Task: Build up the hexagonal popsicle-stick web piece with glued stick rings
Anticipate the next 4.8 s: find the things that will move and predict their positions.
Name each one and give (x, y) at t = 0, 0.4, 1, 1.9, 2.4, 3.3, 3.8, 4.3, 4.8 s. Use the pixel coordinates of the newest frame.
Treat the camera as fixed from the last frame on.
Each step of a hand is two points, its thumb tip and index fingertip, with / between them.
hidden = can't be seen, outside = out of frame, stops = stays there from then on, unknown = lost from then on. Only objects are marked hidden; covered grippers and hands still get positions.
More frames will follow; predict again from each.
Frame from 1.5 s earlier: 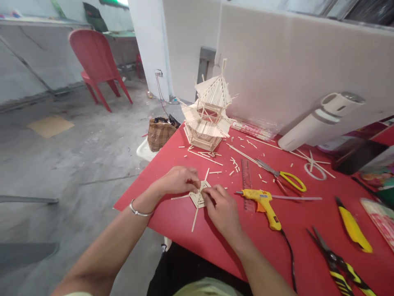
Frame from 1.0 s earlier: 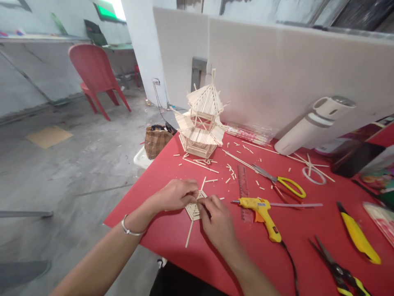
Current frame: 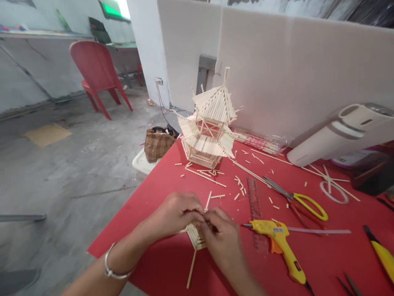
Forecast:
hexagonal wooden stick web: (199, 233) (200, 234) (201, 230) (200, 220) (200, 220) (205, 217) stops
left hand: (203, 214)/(203, 219) (210, 222)/(207, 227) (198, 211)/(203, 216) (160, 176)/(167, 171) (178, 185)/(177, 185) (203, 211)/(199, 216) (202, 211)/(200, 212) (204, 210)/(200, 214) (200, 201)/(198, 205)
right hand: (201, 219)/(200, 227) (207, 218)/(206, 229) (217, 248)/(214, 240) (222, 253)/(216, 250) (236, 270)/(229, 263) (222, 252)/(217, 250) stops

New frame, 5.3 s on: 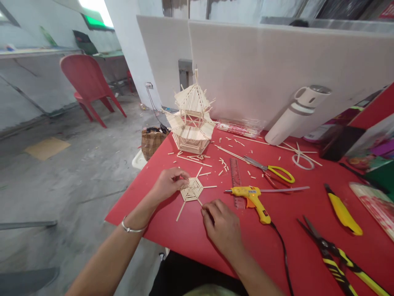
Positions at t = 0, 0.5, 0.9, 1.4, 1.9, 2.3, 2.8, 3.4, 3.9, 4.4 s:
left hand: (187, 180)/(188, 182) (185, 176)/(182, 181) (184, 176)/(181, 179) (188, 182)/(188, 181) (189, 182)/(189, 184) (189, 179)/(188, 183) (188, 178)/(190, 179) (189, 181)/(188, 187) (187, 184)/(186, 186) (193, 173)/(187, 176)
right hand: (206, 210)/(204, 211) (205, 209)/(204, 211) (206, 210)/(204, 210) (262, 211)/(266, 201) (209, 210)/(207, 205) (200, 207)/(200, 204) (200, 206)/(199, 205) (200, 206)/(199, 204) (201, 206)/(201, 207) (200, 207)/(202, 207)

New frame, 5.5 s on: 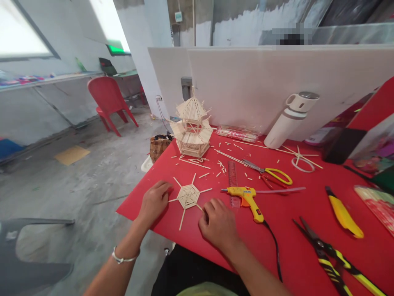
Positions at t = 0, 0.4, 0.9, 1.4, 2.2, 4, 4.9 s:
short wooden stick: (204, 175) (204, 175) (204, 176) (202, 176) (185, 185) (189, 184) (185, 169)
left hand: (167, 190)/(174, 188) (172, 191)/(181, 187) (168, 187)/(177, 183) (170, 187)/(178, 181) (178, 182)/(182, 186) (185, 184)/(184, 186) (184, 172)/(183, 175)
right hand: (207, 214)/(206, 216) (213, 194)/(212, 195) (208, 175)/(207, 175) (206, 176)/(206, 178) (191, 182)/(189, 185) unknown

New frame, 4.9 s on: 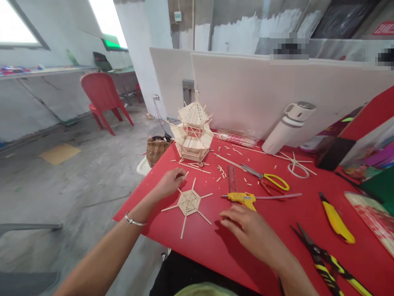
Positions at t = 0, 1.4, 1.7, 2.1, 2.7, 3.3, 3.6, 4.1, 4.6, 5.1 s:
short wooden stick: (186, 174) (189, 187) stops
left hand: (185, 178)/(184, 180) (188, 188)/(188, 189) (187, 189)/(188, 191) (185, 189)/(187, 193) (182, 189)/(184, 193) (183, 189)/(184, 194) (183, 190)/(185, 194) (183, 190)/(184, 194) (181, 190)/(186, 194) (180, 191)/(189, 194)
right hand: (224, 218)/(219, 219) (240, 217)/(236, 215) (233, 236)/(229, 237) (207, 218)/(204, 216) (210, 217)/(207, 215) (210, 217)/(206, 216) (210, 217)/(206, 216) (210, 217)/(206, 215) (205, 210)/(203, 205) (196, 191)/(190, 189)

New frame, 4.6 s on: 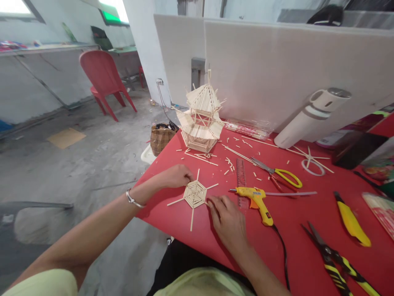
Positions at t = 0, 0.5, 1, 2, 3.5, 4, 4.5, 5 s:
left hand: (187, 181)/(192, 186) (186, 182)/(194, 185) (186, 182)/(195, 185) (182, 184)/(182, 185) (183, 183)/(183, 189) stops
right hand: (212, 203)/(209, 198) (203, 183)/(196, 180) stops

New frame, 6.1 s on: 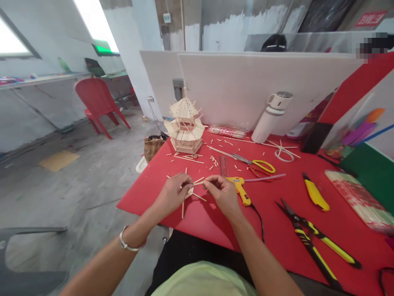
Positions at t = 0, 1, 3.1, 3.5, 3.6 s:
short wooden stick: (198, 183) (222, 181) (178, 181) hidden hidden
black and yellow snips: (299, 222) (299, 222) (194, 196) (196, 194) (196, 190)
left hand: (190, 184)/(191, 188) (217, 186)/(216, 193) (179, 184)/(173, 194) (170, 177)/(171, 176) (173, 178)/(177, 169)

